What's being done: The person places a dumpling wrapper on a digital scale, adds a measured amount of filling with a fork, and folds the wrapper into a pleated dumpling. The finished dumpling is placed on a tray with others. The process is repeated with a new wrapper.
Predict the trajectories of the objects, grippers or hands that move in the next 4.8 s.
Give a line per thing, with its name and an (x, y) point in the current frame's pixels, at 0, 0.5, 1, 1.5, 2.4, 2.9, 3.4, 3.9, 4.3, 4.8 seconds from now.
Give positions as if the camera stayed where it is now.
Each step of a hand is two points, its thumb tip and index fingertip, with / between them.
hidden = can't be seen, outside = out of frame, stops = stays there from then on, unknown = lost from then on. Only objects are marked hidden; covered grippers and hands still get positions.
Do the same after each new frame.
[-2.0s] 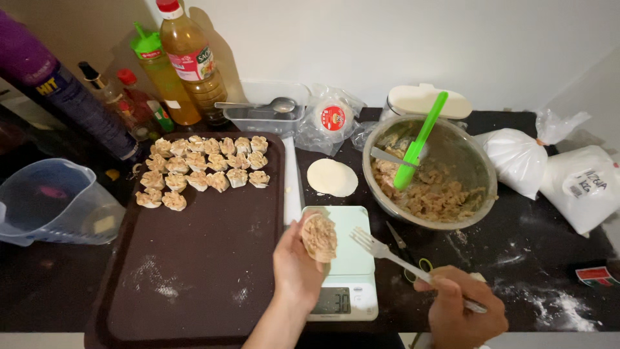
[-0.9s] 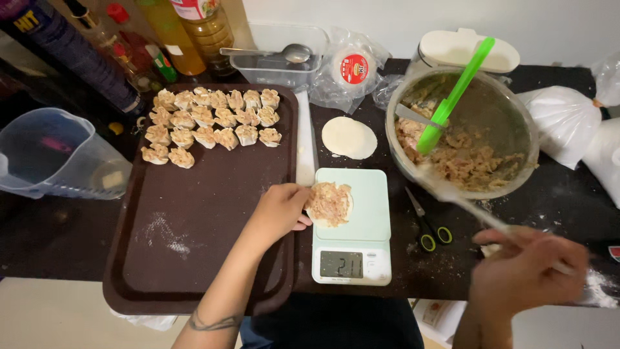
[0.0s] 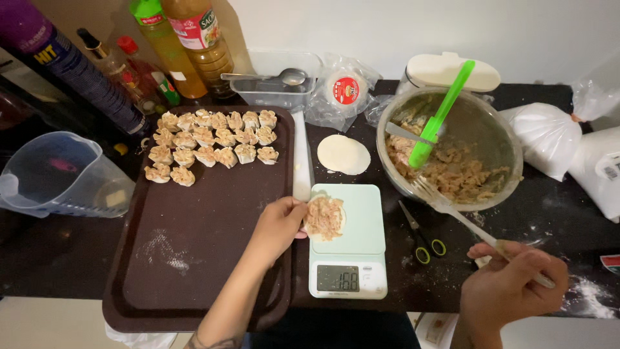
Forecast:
dumpling wrapper with meat filling: (324, 217) (322, 222) (337, 227) (329, 221) (324, 219) (348, 232) (354, 244) (351, 243) (345, 239) (346, 233)
metal fork: (481, 234) (424, 242) (401, 250) (396, 258) (414, 264) (461, 201) stops
left hand: (305, 206)/(313, 215) (300, 217)/(321, 207) (294, 214)/(341, 204) (280, 215)/(327, 202) (270, 217)/(320, 198) (289, 210)/(353, 204) (303, 210)/(366, 219) (305, 209)/(364, 219) (301, 211)/(357, 213) (298, 212)/(351, 205)
right hand: (541, 250)/(518, 253) (477, 239)/(445, 249) (436, 252)/(419, 255) (426, 255)/(411, 262) (447, 272)/(426, 265) (485, 213)/(516, 198) (389, 237)/(377, 229) (401, 248)/(374, 232) (398, 261)/(381, 250) (369, 255)/(394, 228)

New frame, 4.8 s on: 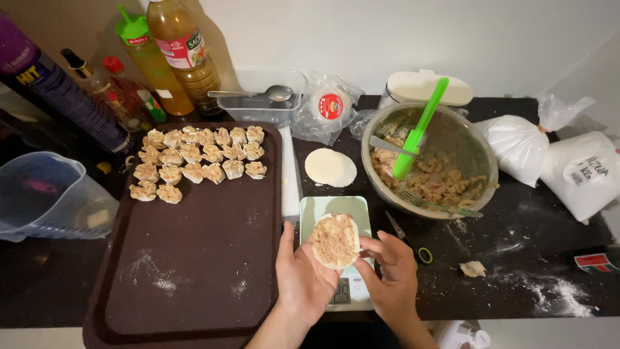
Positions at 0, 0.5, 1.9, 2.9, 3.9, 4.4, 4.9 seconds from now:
dumpling wrapper with meat filling: (335, 241) (337, 247) (331, 257) (335, 267) (335, 263) (337, 265) (330, 265)
left hand: (288, 223)/(339, 214) (296, 226)/(349, 224) (291, 232)/(345, 216) (303, 220)/(362, 225) (292, 217)/(354, 213) (296, 223)/(347, 214) (293, 218)/(357, 217)
right hand: (358, 263)/(381, 235) (346, 267)/(350, 247) (337, 275)/(343, 261) (349, 276)/(345, 265) (354, 274)/(377, 261) (344, 275)/(346, 270) (351, 270)/(349, 261)

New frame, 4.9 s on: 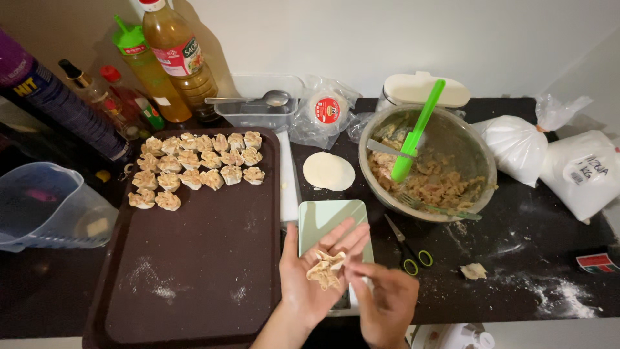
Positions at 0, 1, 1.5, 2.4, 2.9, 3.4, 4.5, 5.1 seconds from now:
dumpling wrapper with meat filling: (327, 269) (330, 273) (329, 279) (328, 273) (327, 276) (327, 272) (329, 278) (344, 269)
left hand: (290, 223)/(354, 221) (291, 232)/(349, 221) (306, 224)/(364, 237) (286, 234)/(340, 222) (299, 226)/(357, 233) (280, 241)/(333, 223) (290, 233)/(346, 225) (316, 248)/(349, 229)
right hand: (348, 275)/(347, 266) (344, 290)/(357, 294) (338, 282)/(343, 270) (339, 290)/(355, 290) (337, 285)/(336, 267) (333, 285)/(336, 281) (338, 288)/(338, 279) (355, 278)/(373, 254)

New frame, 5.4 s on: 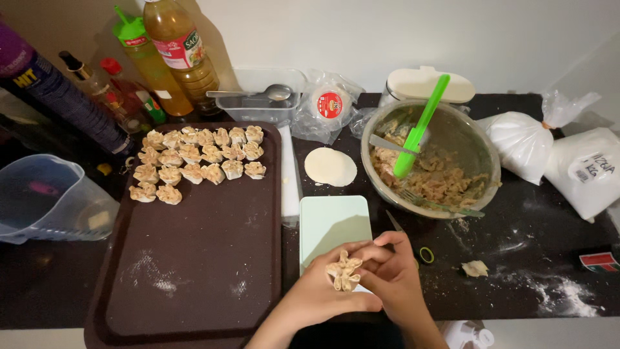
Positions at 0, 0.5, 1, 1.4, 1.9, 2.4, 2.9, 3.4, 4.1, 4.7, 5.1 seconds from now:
dumpling wrapper with meat filling: (343, 271) (340, 274) (332, 272) (346, 279) (346, 280) (347, 278) (344, 278) (333, 273) (332, 276) (334, 278) (330, 273)
left hand: (378, 301)/(374, 248) (379, 292)/(378, 246) (374, 280)/(363, 244) (392, 305)/(372, 241) (389, 302)/(379, 258) (386, 314)/(376, 274) (383, 290)/(369, 280) (371, 267)/(349, 271) (365, 264)/(340, 279) (367, 267)/(348, 281) (362, 263)/(335, 281)
right hand: (356, 272)/(378, 247) (359, 282)/(391, 265) (349, 287)/(377, 268) (359, 276)/(378, 257) (362, 281)/(381, 261) (355, 280)/(367, 263) (356, 300)/(363, 257) (384, 267)/(384, 256) (358, 319)/(340, 273) (356, 307)/(343, 263) (361, 326)/(340, 272)

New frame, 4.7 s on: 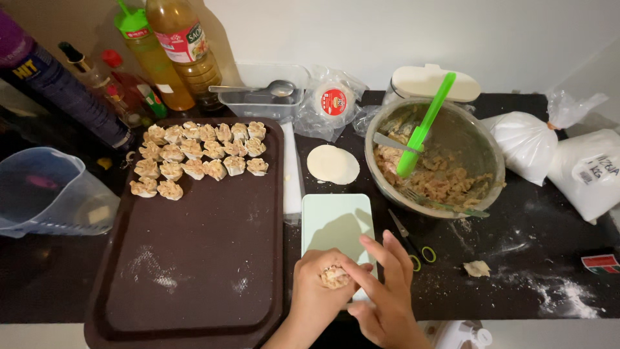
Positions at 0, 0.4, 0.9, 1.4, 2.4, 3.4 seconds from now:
dumpling wrapper with meat filling: (334, 276) (330, 271) (330, 269) (330, 271) (299, 277) (220, 255)
left hand: (368, 265)/(349, 280) (363, 261)/(335, 279) (356, 264)/(325, 277) (357, 267)/(333, 279) (335, 269)/(309, 284) (214, 291)/(211, 233)
right hand: (357, 306)/(343, 261) (362, 326)/(341, 271) (348, 324)/(329, 272) (350, 314)/(332, 272) (311, 310)/(299, 262) (219, 266)/(196, 224)

